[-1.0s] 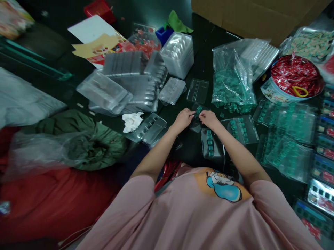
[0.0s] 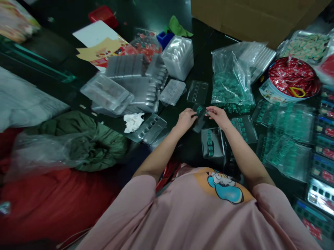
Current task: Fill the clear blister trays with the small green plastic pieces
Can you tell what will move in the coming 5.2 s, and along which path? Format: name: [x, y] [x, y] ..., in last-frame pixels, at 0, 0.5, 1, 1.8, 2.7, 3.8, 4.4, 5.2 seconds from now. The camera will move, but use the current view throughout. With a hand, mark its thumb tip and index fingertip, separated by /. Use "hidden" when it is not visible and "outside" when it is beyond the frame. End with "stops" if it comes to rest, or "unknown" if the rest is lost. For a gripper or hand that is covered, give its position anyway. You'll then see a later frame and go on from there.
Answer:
small green plastic piece: [207, 112] [199, 116] [195, 119] [197, 115] hidden hidden hidden hidden
left hand: [197, 116]/[199, 114] [199, 118]/[197, 115] [194, 120]/[194, 116] [196, 119]/[196, 114] [195, 122]/[194, 120] [195, 118]/[194, 114] [194, 117]/[194, 111] [190, 123]/[192, 120]
right hand: [207, 113]/[206, 109] [198, 119]/[202, 116] [195, 118]/[201, 116] [195, 116]/[200, 115] [217, 110]/[214, 107] [194, 118]/[196, 118] [192, 115]/[197, 118] [203, 115]/[204, 115]

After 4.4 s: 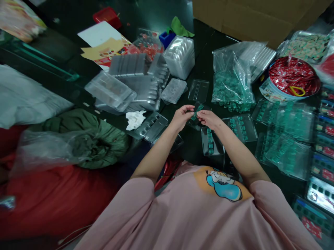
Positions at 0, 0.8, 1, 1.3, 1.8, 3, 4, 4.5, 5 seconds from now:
stack of blister trays with green pieces: [212, 141] [212, 141] [212, 141] [212, 141] [212, 141] [208, 143] [207, 142] [215, 133] [221, 130]
left hand: [194, 115]/[194, 109] [191, 121]/[192, 118] [192, 123]/[193, 119] [194, 125]/[191, 116] [204, 123]/[202, 109] [197, 144]/[195, 136] [204, 145]/[200, 135] [210, 138]/[207, 128] [220, 134]/[218, 124]
right hand: [193, 113]/[198, 116] [203, 113]/[204, 113] [206, 112]/[206, 112] [208, 111]/[208, 112] [209, 110]/[208, 106] [226, 142]/[223, 138] [222, 142]/[217, 136] [236, 135]/[234, 129] [235, 133]/[231, 126]

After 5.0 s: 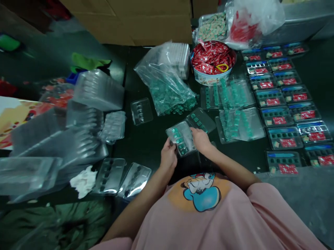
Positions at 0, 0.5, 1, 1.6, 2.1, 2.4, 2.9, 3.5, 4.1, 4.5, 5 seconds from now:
stack of blister trays with green pieces: [182, 138] [178, 140] [193, 124] [214, 105] [216, 89] [214, 91] [211, 97] stops
clear blister tray: [135, 182] [135, 182] [135, 182] [135, 182] [135, 182] [135, 182] [135, 182] [135, 182] [146, 171] [171, 146] [180, 148]
clear blister tray: [209, 156] [209, 156] [209, 156] [209, 156] [209, 156] [209, 156] [209, 156] [209, 156] [209, 156] [203, 156] [197, 137]
left hand: [179, 144]/[174, 136] [176, 144]/[173, 137] [190, 129]/[187, 120] [209, 110]/[208, 98] [212, 85]/[209, 80] [211, 89]/[207, 84] [203, 109]/[202, 100] [147, 158]/[142, 150] [162, 167]/[166, 160] [188, 142]/[189, 138] [178, 134]/[180, 127]
right hand: [195, 134]/[189, 129] [193, 130]/[187, 125] [204, 115]/[204, 111] [222, 96]/[224, 91] [223, 81]/[229, 76] [223, 83]/[229, 78] [209, 100]/[206, 99] [180, 96]/[187, 85] [192, 130]/[189, 122] [204, 139]/[203, 140] [190, 118]/[187, 115]

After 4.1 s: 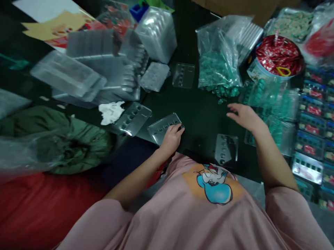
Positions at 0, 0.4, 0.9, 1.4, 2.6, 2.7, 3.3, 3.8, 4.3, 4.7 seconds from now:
clear blister tray: [164, 129] [197, 119] [205, 125] stops
clear blister tray: [226, 149] [222, 143] [224, 123] stops
small green plastic piece: hidden hidden hidden [222, 98] [228, 102] [228, 102] [229, 100] stops
left hand: [181, 133]/[186, 129] [214, 124]/[215, 121] [211, 111]/[214, 106] [220, 99]/[223, 95] [229, 106]/[224, 103] [228, 106]/[223, 103] [228, 104]/[227, 98] [228, 106]/[225, 102] [230, 106]/[230, 101] [231, 100]/[230, 97]
right hand: [228, 114]/[227, 106] [229, 129]/[227, 130] [226, 103]/[224, 98] [224, 99]/[222, 96] [228, 105]/[229, 103] [228, 105]/[228, 103] [229, 103]/[231, 98] [230, 104]/[232, 101] [232, 102]/[235, 101] [233, 100]/[237, 99]

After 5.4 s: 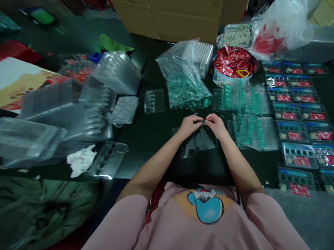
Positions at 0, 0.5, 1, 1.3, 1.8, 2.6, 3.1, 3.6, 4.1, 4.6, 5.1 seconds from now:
small green plastic piece: hidden [196, 115] [196, 115] [196, 115] [196, 115] [196, 115] [196, 115] [199, 116] [205, 122] [205, 124] [205, 126]
left hand: [201, 123]/[204, 121] [201, 125]/[204, 123] [202, 126]/[206, 122] [200, 126]/[204, 125] [198, 123]/[201, 125] [196, 122]/[202, 120] [197, 121]/[202, 120] [198, 119]/[200, 115] [203, 124]/[204, 116] [205, 127]/[207, 122] [204, 129]/[206, 125]

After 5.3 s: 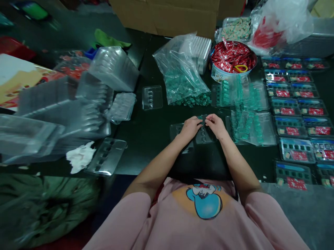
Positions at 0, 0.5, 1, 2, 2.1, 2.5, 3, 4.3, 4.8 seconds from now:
small green plastic piece: hidden [209, 100] [201, 110] [205, 125] [205, 125] [205, 125] hidden hidden hidden
small green plastic piece: hidden hidden hidden [208, 109] [208, 109] [208, 109] [208, 107] [201, 119] [202, 123]
left hand: [201, 125]/[204, 123] [204, 124]/[204, 121] [200, 112]/[200, 107] [202, 127]/[206, 124] [202, 126]/[207, 124] [204, 128]/[207, 127] [204, 126]/[207, 121] [202, 120]/[198, 120] [203, 125]/[199, 124]
right hand: [205, 121]/[206, 120] [211, 106]/[205, 100] [202, 113]/[203, 108] [208, 125]/[207, 124] [208, 124]/[207, 123] [209, 123]/[208, 123] [210, 109]/[206, 107] [202, 120]/[203, 121] [202, 124]/[203, 123]

